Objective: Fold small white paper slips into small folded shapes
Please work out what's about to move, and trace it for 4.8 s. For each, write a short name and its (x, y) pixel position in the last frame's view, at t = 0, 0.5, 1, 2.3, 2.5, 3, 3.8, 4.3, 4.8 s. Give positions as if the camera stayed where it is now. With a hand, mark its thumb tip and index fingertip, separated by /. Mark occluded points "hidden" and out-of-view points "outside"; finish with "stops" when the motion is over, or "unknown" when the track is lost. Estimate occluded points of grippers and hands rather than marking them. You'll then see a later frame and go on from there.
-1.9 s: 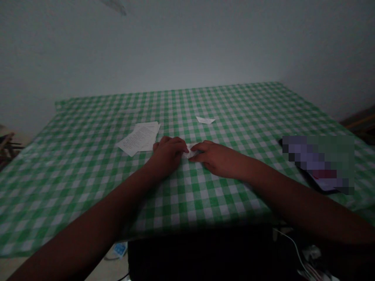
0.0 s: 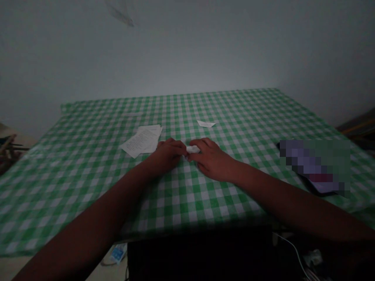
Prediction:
small folded white paper slip: (191, 151) (191, 152) (189, 152) (191, 156) (192, 157) (194, 160) (198, 162) (194, 169) (196, 168)
left hand: (179, 156)/(188, 159) (183, 157)/(189, 160) (185, 158)/(187, 155) (185, 158)/(184, 156) (184, 158)/(184, 156) (185, 156)/(185, 155) (190, 164)/(195, 163) (184, 164)/(193, 166) (190, 166)/(194, 168)
right hand: (199, 163)/(189, 160) (194, 163)/(191, 161) (192, 166)/(187, 162) (196, 170)/(197, 169) (199, 170)/(198, 170) (199, 163)/(195, 162) (208, 153)/(199, 155) (202, 164)/(198, 168) (202, 163)/(199, 166)

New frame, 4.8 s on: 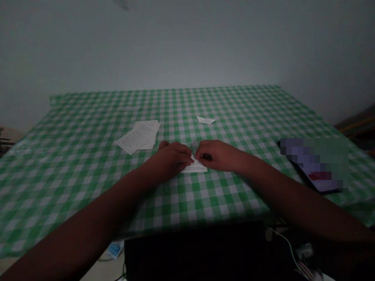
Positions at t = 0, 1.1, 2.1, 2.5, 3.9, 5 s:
small folded white paper slip: (195, 165) (194, 167) (192, 161) (192, 160) (188, 150) (183, 148)
left hand: (189, 164)/(193, 166) (187, 173)/(194, 166) (190, 161)/(189, 160) (189, 161)/(189, 159) (182, 152)/(182, 151) (180, 148)/(183, 146)
right hand: (201, 161)/(198, 164) (201, 174)/(198, 170) (196, 157)/(196, 158) (197, 160)/(196, 161) (191, 150)/(197, 145) (189, 165)/(183, 150)

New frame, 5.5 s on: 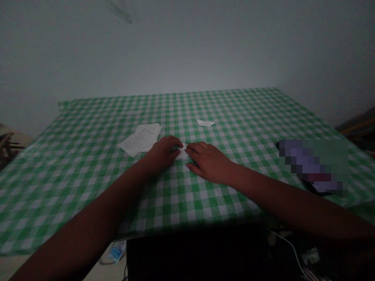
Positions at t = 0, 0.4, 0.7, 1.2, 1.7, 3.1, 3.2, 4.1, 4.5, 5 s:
small folded white paper slip: (183, 151) (182, 153) (190, 155) (191, 157) (194, 157) (195, 156) (196, 158) (197, 156) (194, 156) (195, 153)
left hand: (179, 151)/(183, 148) (174, 156)/(184, 148) (184, 156)/(190, 153) (187, 161)/(190, 155) (187, 161)/(190, 155) (188, 166)/(194, 159) (187, 168)/(196, 161) (189, 162)/(194, 158) (187, 161)/(194, 158) (185, 161)/(194, 159)
right hand: (188, 166)/(184, 150) (188, 164)/(186, 151) (193, 154)/(189, 155) (191, 159)/(194, 157) (197, 147)/(198, 148) (197, 152)/(198, 152) (198, 153)/(198, 152) (200, 148)/(199, 148) (197, 156)/(197, 156) (201, 159)/(199, 162)

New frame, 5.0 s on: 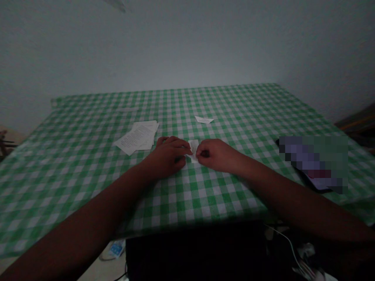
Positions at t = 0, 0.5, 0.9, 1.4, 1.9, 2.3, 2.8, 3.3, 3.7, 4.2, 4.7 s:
small folded white paper slip: (193, 151) (195, 151) (192, 141) (186, 155) (191, 150) (191, 149) (183, 146) (181, 146) (180, 149) stops
left hand: (184, 160)/(192, 157) (184, 160)/(193, 157) (185, 155)/(191, 152) (187, 163)/(189, 154) (186, 153)/(187, 151) (186, 152)/(188, 147) (182, 153)/(186, 147) (181, 156)/(185, 151) (179, 156)/(184, 149) stops
right hand: (199, 157)/(198, 161) (198, 149)/(201, 153) (198, 144)/(199, 143) (194, 156)/(192, 158) (195, 149)/(199, 153) (195, 148)/(197, 146) (193, 161)/(181, 152) (193, 163)/(181, 155) (194, 164)/(180, 157) (194, 164)/(181, 159) (194, 165)/(181, 161)

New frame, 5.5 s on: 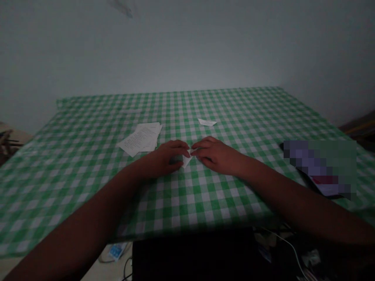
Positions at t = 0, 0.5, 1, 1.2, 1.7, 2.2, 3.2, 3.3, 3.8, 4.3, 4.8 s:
small folded white paper slip: (187, 158) (188, 158) (194, 154) (194, 155) (193, 154) (192, 152) (189, 154) (188, 154) (194, 155) stops
left hand: (182, 164)/(191, 158) (182, 164)/(193, 160) (185, 164)/(190, 164) (184, 162)/(194, 158) (184, 162)/(194, 158) (185, 161)/(191, 159) (181, 158)/(192, 150) (183, 160)/(192, 152) (190, 163)/(195, 161) stops
right hand: (199, 158)/(189, 157) (202, 157)/(192, 152) (201, 153)/(195, 149) (201, 152)/(196, 151) (199, 152)/(195, 150) (202, 163)/(192, 155) (195, 159)/(192, 152) (195, 158)/(192, 153) (196, 155)/(195, 151) (196, 155)/(200, 149) (204, 143)/(208, 141)

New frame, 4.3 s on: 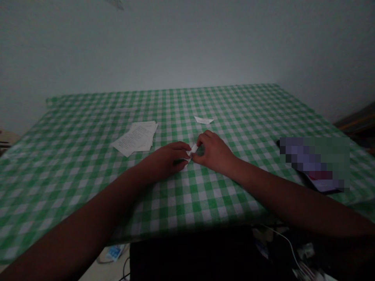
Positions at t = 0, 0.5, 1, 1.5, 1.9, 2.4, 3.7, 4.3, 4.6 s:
left hand: (187, 163)/(190, 163) (186, 164)/(190, 162) (187, 165)/(194, 156) (187, 165)/(197, 157) (187, 166)/(194, 155) (188, 165)/(196, 156) (185, 166)/(194, 156) stops
right hand: (193, 154)/(197, 148) (201, 141)/(205, 139) (193, 154)/(199, 153) (189, 165)/(198, 162) (191, 161)/(198, 159) (190, 164)/(199, 161) (192, 157)/(200, 155) (191, 157)/(199, 155) (190, 162)/(198, 160)

